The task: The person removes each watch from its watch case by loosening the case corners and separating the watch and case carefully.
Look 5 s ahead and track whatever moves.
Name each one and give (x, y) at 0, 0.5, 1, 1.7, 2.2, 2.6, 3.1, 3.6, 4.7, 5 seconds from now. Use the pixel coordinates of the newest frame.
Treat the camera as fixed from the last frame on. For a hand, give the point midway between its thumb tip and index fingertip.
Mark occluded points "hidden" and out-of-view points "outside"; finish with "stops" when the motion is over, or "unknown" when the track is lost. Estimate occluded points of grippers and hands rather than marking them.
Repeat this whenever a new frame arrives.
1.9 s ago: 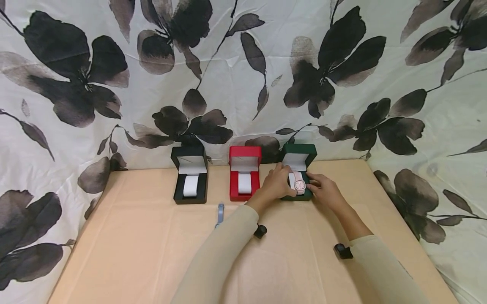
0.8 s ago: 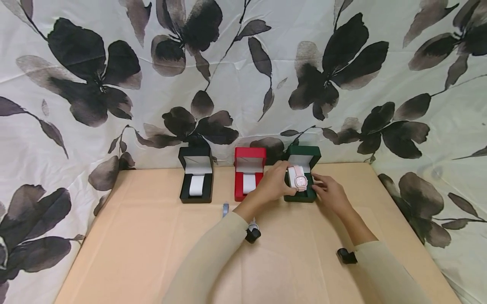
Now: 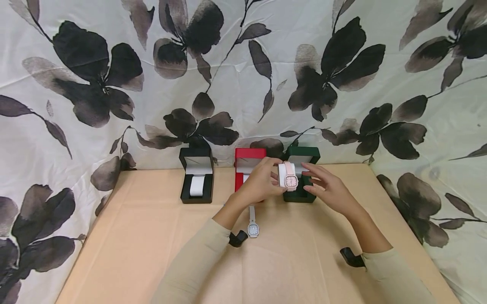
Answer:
pink wristwatch: (291, 178) (281, 178) (272, 180) (263, 188) stops
white watch cushion: (285, 175) (276, 174) (267, 176) (259, 182) (258, 185) (256, 185) (254, 184) stops
left hand: (291, 177) (281, 175) (272, 177) (265, 185) (261, 187) (259, 188) (257, 187) stops
right hand: (309, 176) (292, 177) (280, 179) (270, 185) (269, 188) (268, 189) (266, 187) (261, 186) (258, 186) (257, 188)

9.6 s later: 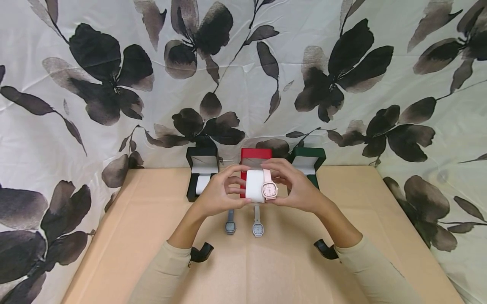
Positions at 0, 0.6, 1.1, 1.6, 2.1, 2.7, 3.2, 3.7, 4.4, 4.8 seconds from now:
pink wristwatch: (269, 187) (272, 183) (275, 182) (282, 185) (283, 194) (280, 205) (281, 211) (279, 217) (279, 221) (279, 223)
right hand: (270, 184) (273, 179) (278, 179) (283, 181) (285, 191) (282, 202) (283, 208) (281, 214) (281, 220) (281, 221)

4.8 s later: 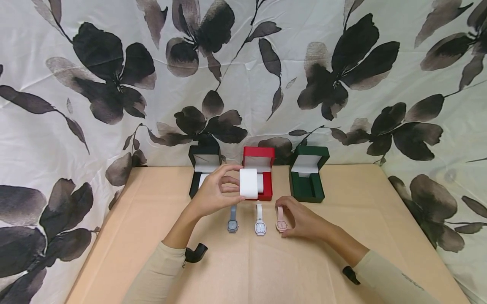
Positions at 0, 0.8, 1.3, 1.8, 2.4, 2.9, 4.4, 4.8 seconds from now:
white watch cushion: (248, 183) (252, 184) (260, 186) (272, 186) (286, 182) (292, 181) (305, 179) (308, 179)
left hand: (249, 183) (253, 184) (262, 187) (273, 186) (286, 182) (293, 181) (308, 178) (311, 178)
right hand: (283, 221) (292, 209) (306, 197) (320, 188) (325, 178) stops

